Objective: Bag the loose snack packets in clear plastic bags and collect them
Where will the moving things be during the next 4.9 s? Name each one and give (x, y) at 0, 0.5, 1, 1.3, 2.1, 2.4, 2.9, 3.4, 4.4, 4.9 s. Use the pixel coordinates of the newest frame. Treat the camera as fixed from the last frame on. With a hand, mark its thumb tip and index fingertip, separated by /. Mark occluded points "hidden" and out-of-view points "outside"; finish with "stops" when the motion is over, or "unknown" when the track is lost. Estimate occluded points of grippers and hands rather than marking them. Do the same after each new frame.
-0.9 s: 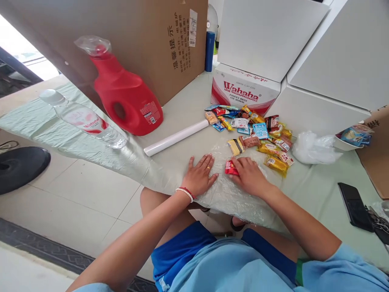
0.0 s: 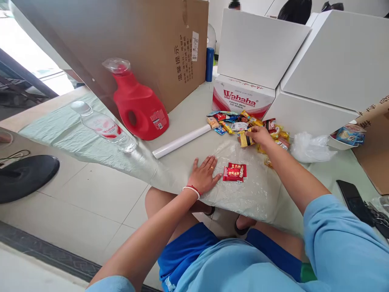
yellow snack packet with black stripe: (246, 140) (270, 180) (275, 180) (275, 178) (275, 171) (238, 172) (238, 175) (238, 175) hidden hidden
red snack packet: (233, 174) (233, 174) (234, 176) (267, 175) (310, 198) (310, 198) (295, 191) (244, 170) (239, 175) (239, 175)
dark red snack packet: (239, 168) (239, 168) (235, 172) (269, 172) (294, 185) (303, 190) stops
clear plastic bag: (244, 185) (244, 185) (244, 185) (244, 185) (244, 185) (244, 185) (244, 185) (244, 185) (237, 182) (238, 174)
left hand: (222, 174)/(219, 160) (222, 174)/(220, 160) (221, 174)/(220, 160) (221, 174)/(220, 160) (221, 173)/(218, 160) (221, 174)/(219, 160) (221, 173)/(219, 159) (221, 174)/(218, 159) (206, 207)/(213, 186) (208, 168)/(207, 170)
right hand: (244, 130)/(247, 132) (262, 168)/(265, 169) (232, 178)/(233, 170) (266, 176)/(265, 172) (267, 178)/(270, 164) (233, 176)/(234, 164) (294, 193)/(298, 185) (241, 175)/(240, 163) (263, 225)/(255, 213) (268, 176)/(263, 177)

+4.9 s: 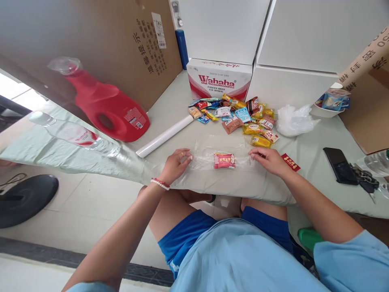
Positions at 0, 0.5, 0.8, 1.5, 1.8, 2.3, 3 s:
clear plastic bag: (222, 158) (222, 153) (223, 153) (213, 159) (213, 161) (232, 158) (222, 157)
left hand: (192, 157)/(193, 160) (186, 144)/(189, 141) (219, 160)/(223, 159) (192, 150)/(196, 149) (208, 159)/(203, 157) (227, 161)/(230, 160) (220, 168)/(222, 160)
right hand: (252, 155)/(248, 157) (232, 141)/(229, 134) (224, 142)/(223, 141) (224, 166)/(214, 165) (223, 166)/(215, 167) (236, 159)/(230, 158) (221, 151)/(220, 152)

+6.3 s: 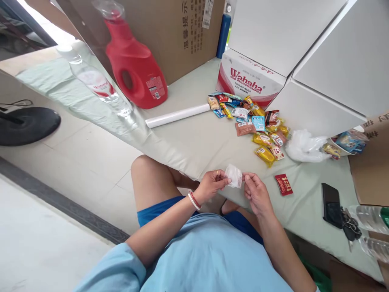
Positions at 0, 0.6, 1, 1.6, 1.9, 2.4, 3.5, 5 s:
clear plastic bag: (233, 176) (235, 183) (235, 197) (235, 177) (250, 171) (255, 189) (223, 188) (230, 187)
left hand: (234, 179)/(227, 182) (221, 183)/(217, 183) (235, 192)/(231, 193) (216, 174)/(215, 177) (206, 168)/(216, 171) (253, 198)/(244, 174) (219, 163)/(213, 167) (215, 179)/(207, 177)
right hand: (244, 177)/(243, 176) (255, 183)/(257, 182) (250, 186)/(248, 187) (253, 178)/(254, 180) (254, 181)/(253, 182) (265, 188)/(261, 186) (254, 173)/(256, 172) (258, 175)/(258, 177)

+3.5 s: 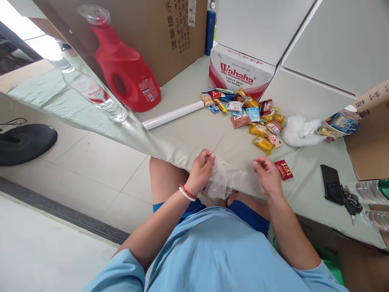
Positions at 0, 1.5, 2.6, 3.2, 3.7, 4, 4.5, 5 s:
clear plastic bag: (225, 178) (232, 178) (224, 159) (232, 162) (232, 167) (225, 165) (221, 166) (221, 166)
left hand: (218, 153)/(213, 159) (216, 170)/(208, 170) (203, 149)/(198, 154) (222, 156)/(223, 151) (220, 155)/(220, 144) (219, 155)/(219, 144) (209, 149)/(209, 140) (208, 149)/(209, 140)
right hand: (253, 160)/(255, 160) (257, 161)/(257, 164) (249, 167)/(250, 171) (254, 171)/(252, 170) (264, 188)/(264, 198) (251, 163)/(253, 160) (283, 170)/(284, 166) (257, 133)/(252, 128)

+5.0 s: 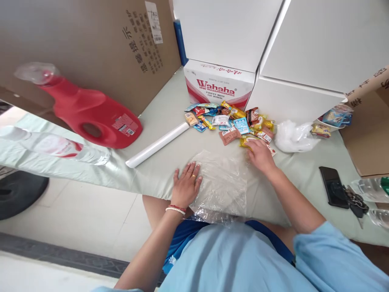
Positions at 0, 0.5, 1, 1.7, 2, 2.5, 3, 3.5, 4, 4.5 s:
dark red snack packet: (280, 180) (278, 181) (278, 181) (278, 181) (283, 179) (214, 178) (209, 175) (212, 179) stops
brown snack packet: (230, 135) (222, 152) (219, 175) (209, 180) stops
clear plastic bag: (220, 187) (220, 187) (220, 187) (220, 187) (220, 187) (220, 187) (220, 187) (213, 186) (212, 175) (215, 175)
left hand: (200, 177)/(201, 165) (202, 177)/(201, 165) (202, 175)/(201, 162) (200, 176)/(200, 163) (194, 178)/(194, 164) (190, 184)/(193, 171) (190, 184)/(192, 171) (178, 211)/(188, 190) (185, 175)/(186, 178) (164, 163)/(165, 157)
right hand: (249, 149)/(243, 144) (222, 158)/(222, 145) (223, 180)/(218, 170) (259, 180)/(260, 167) (281, 181)/(281, 175) (216, 185)/(214, 173) (215, 184)/(209, 172) (233, 231)/(225, 192) (238, 180)/(239, 182) (243, 163)/(242, 162)

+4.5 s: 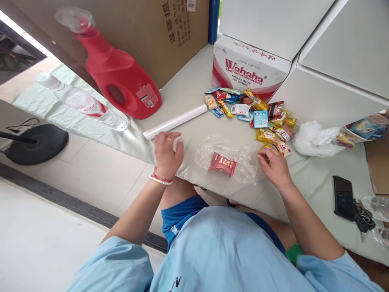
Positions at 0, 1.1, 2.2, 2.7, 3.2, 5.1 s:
dark red snack packet: (224, 165) (220, 164) (227, 167) (226, 168) (227, 167) (356, 169)
brown snack packet: (216, 162) (216, 166) (224, 166) (222, 165) (223, 164) (354, 168)
clear plastic bag: (226, 162) (212, 159) (235, 170) (235, 171) (234, 174) (355, 169)
left hand: (182, 140)/(183, 134) (199, 148)/(203, 146) (222, 171)/(227, 166) (220, 175)/(227, 167) (220, 175)/(228, 167) (222, 170)/(224, 160)
right hand: (258, 156)/(256, 155) (228, 171)/(216, 164) (243, 195)/(237, 195) (243, 165)/(241, 155) (268, 179)/(259, 177) (363, 172)/(366, 170)

